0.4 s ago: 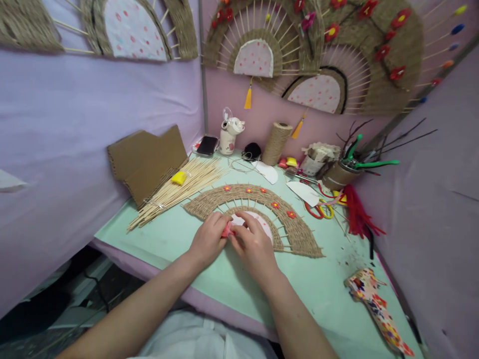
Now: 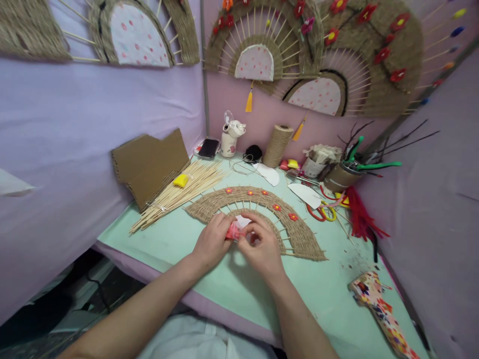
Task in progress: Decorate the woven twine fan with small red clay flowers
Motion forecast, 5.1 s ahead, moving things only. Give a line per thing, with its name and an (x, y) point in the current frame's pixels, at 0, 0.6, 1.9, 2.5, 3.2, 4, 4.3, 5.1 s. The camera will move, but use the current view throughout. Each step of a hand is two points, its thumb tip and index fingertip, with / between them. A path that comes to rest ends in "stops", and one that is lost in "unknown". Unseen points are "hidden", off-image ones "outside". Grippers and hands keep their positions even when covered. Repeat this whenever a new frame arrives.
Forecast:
red clay in clear plastic wrapper: (234, 231) (220, 224) stops
small red clay ball: hidden (252, 215) (250, 203) (246, 203) hidden hidden hidden hidden
left hand: (229, 231)/(238, 221) (254, 218)/(255, 215) (244, 206)/(248, 199) (235, 194)/(250, 196) (224, 185)/(250, 191) (216, 179)/(243, 184) (209, 178)/(235, 181) (215, 183)/(241, 188)
right hand: (242, 235)/(241, 237) (255, 218)/(254, 219) (256, 204)/(251, 201) (251, 206)/(246, 205) (229, 210)/(225, 207) (221, 221)/(228, 197) (217, 224)/(224, 199) (218, 225)/(226, 200)

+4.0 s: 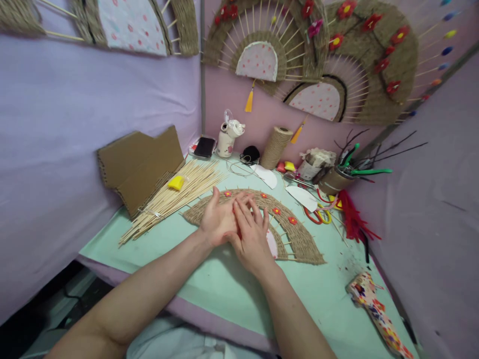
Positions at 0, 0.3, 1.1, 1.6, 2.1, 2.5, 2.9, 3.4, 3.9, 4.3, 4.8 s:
left hand: (219, 184)/(246, 189) (211, 182)/(237, 186) (217, 188)/(243, 192) (225, 193)/(249, 198) (221, 192)/(247, 194) (215, 186)/(243, 188) (214, 186)/(244, 189) (214, 187)/(242, 189) (211, 185)/(238, 187) (210, 185)/(237, 184) (213, 185)/(242, 187)
right hand: (225, 230)/(231, 203) (221, 233)/(227, 205) (221, 233)/(228, 207) (219, 238)/(227, 205) (223, 235)/(225, 210) (224, 235)/(226, 210) (224, 236)/(224, 212) (227, 234)/(226, 212) (225, 236)/(223, 214) (223, 237)/(222, 214) (233, 228)/(231, 208)

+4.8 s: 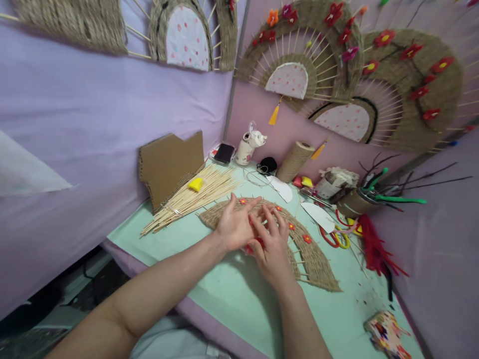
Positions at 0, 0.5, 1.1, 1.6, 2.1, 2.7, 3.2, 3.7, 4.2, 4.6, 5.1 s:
small red clay ball: hidden (253, 228) (246, 199) (234, 208) (233, 211) stops
left hand: (234, 191)/(262, 196) (239, 191)/(262, 199) (289, 314)/(277, 299) (290, 307)/(276, 296) (293, 310)/(275, 297) (292, 306)/(276, 296) (290, 303)/(275, 295) stops
right hand: (249, 236)/(249, 215) (258, 231)/(254, 225) (245, 199)/(246, 200) (236, 209)/(233, 209) (236, 210)/(233, 214) (237, 211)/(233, 216) (238, 212)/(234, 216) (240, 210)/(235, 212) (237, 212)/(234, 215) stops

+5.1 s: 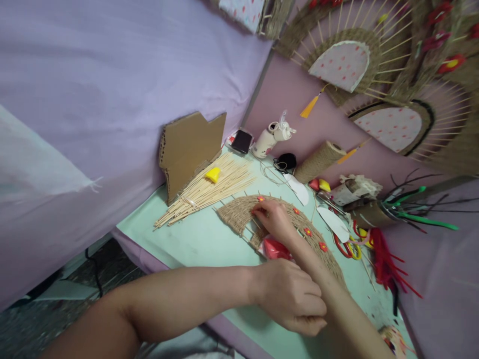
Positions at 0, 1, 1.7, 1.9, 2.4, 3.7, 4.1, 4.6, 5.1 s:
red clay in clear plastic wrapper: (275, 249) (275, 249) (275, 249) (278, 248) (284, 245) (302, 242) (302, 244) (289, 238) (300, 260)
small red clay ball: hidden hidden hidden hidden hidden hidden hidden (318, 249) (304, 249)
left hand: (330, 325)/(308, 311) (328, 322)/(308, 311) (326, 324)/(307, 311) (316, 284)/(309, 273) (289, 253)/(287, 244) (296, 240)/(301, 235) (296, 241)/(302, 236) (285, 241)/(289, 234) (311, 254)/(300, 254)
right hand: (256, 211)/(252, 214) (262, 214)/(252, 215) (275, 209)/(265, 204) (307, 215)/(298, 208) (333, 241)/(325, 235) (306, 246)/(302, 242) (302, 245)/(300, 245) (316, 249)/(314, 253) (299, 251)/(298, 245)

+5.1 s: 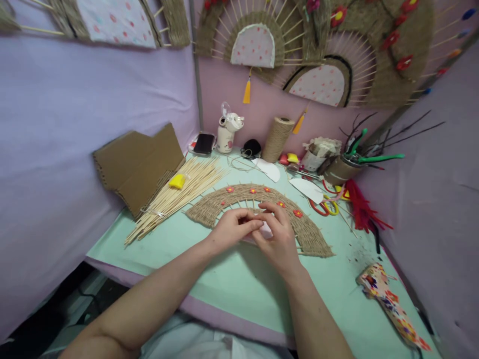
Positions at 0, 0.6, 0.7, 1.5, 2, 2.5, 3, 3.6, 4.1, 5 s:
small red clay ball: (260, 221) (247, 200) (246, 201) (252, 216) (253, 214) (264, 213) (251, 217) hidden hidden hidden
left hand: (265, 224)/(259, 227) (248, 202)/(249, 198) (249, 203)/(248, 202) (256, 210)/(249, 208) (256, 215)/(253, 207) (246, 198)/(250, 204) (254, 208)/(258, 200) (207, 187)/(235, 186) stops
right hand: (257, 225)/(254, 220) (262, 219)/(260, 212) (262, 219)/(259, 214) (256, 222)/(251, 218) (257, 221)/(249, 214) (266, 216)/(260, 215) (255, 218)/(250, 215) (227, 233)/(223, 214) (225, 235)/(223, 212) (223, 242)/(221, 217)

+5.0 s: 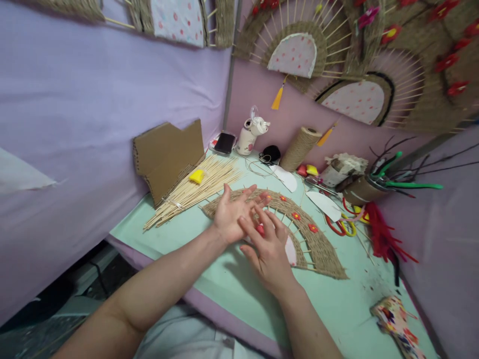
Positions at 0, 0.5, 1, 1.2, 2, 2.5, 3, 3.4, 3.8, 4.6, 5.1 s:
red clay in clear plastic wrapper: (260, 229) (260, 229) (260, 229) (260, 229) (260, 229) (260, 229) (260, 229) (260, 229) (265, 233) (260, 219) (264, 221)
small red clay ball: hidden hidden hidden hidden (251, 202) (233, 203) (233, 204) (233, 206) (233, 206) hidden hidden
left hand: (230, 182)/(257, 186) (233, 184)/(261, 189) (231, 182)/(259, 188) (234, 184)/(261, 190) (177, 164)/(199, 163) (180, 166)/(198, 165) (182, 166)/(200, 165) (199, 165)/(207, 168) (273, 242)/(277, 220) (264, 220)/(277, 215) (266, 221)/(272, 218)
right hand: (239, 242)/(239, 217) (242, 237)/(243, 213) (243, 239)/(243, 215) (246, 233)/(244, 213) (253, 202)/(250, 202) (233, 203)/(231, 206) (233, 204)/(230, 206) (253, 200)/(254, 195) (290, 214)/(288, 210) (285, 227)/(278, 225) (278, 227)/(275, 226)

